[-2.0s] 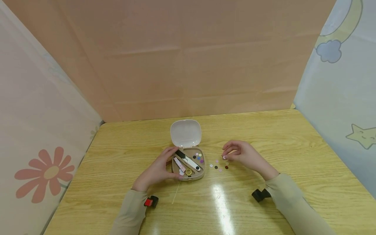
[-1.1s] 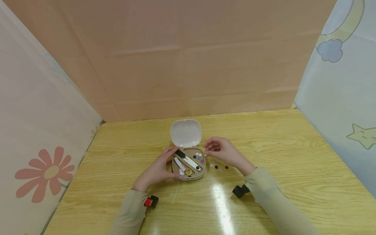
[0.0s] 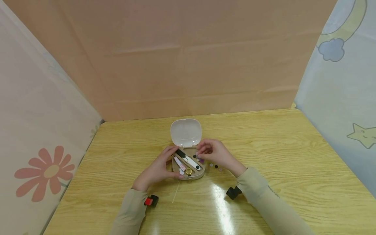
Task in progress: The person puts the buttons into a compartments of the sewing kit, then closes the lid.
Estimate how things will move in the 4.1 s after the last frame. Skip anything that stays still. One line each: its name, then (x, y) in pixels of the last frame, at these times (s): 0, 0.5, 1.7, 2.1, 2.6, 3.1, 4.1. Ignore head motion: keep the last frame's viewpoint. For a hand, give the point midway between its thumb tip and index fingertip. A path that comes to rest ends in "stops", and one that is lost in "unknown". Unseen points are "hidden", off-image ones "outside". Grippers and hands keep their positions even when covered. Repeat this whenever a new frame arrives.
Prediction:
right hand: (201, 155) (201, 154) (227, 153) (231, 156) (231, 161) stops

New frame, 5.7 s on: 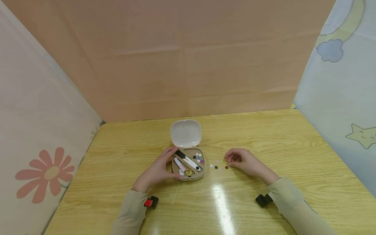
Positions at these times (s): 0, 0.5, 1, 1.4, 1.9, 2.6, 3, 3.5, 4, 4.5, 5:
pale yellow button: (227, 164) (228, 164) (227, 163) (226, 160) (219, 157) (204, 154) (199, 153) (195, 153) stops
right hand: (230, 163) (231, 162) (231, 161) (229, 157) (222, 154) (206, 151) (202, 150) (198, 151) (198, 150) (201, 148) (210, 147)

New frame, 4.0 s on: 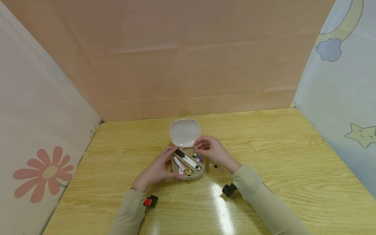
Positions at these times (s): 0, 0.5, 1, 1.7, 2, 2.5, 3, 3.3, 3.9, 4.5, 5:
right hand: (197, 149) (200, 147) (209, 147) (222, 152) (225, 155) (227, 159) (227, 163) stops

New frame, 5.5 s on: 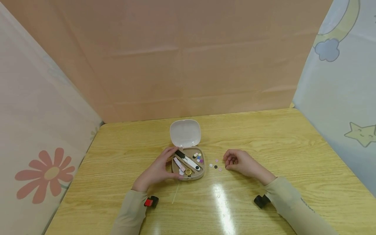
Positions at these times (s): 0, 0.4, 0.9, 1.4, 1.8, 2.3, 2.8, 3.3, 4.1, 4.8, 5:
dark red button: (226, 167) (226, 167) (226, 167) (225, 164) (223, 161) (216, 158) (208, 154) (200, 153) (195, 156) stops
right hand: (229, 167) (229, 167) (229, 166) (229, 163) (228, 158) (221, 153) (212, 150) (204, 151) (199, 152) (202, 150) (205, 149)

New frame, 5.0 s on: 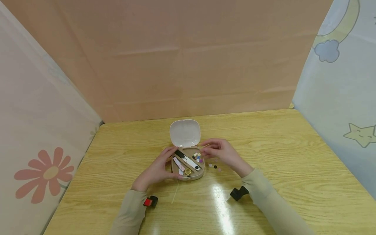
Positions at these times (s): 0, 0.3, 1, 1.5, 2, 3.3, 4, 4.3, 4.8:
right hand: (205, 149) (212, 148) (223, 155) (225, 158) (225, 160) (221, 166) (222, 169) stops

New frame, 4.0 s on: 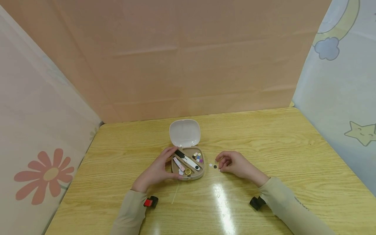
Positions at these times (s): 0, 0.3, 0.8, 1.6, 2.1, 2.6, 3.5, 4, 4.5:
pink button: (220, 170) (220, 170) (220, 170) (221, 169) (221, 168) (223, 164) (213, 158) (208, 154) (201, 152)
right hand: (222, 168) (222, 168) (222, 170) (223, 168) (225, 166) (224, 163) (217, 154) (211, 152) (204, 151)

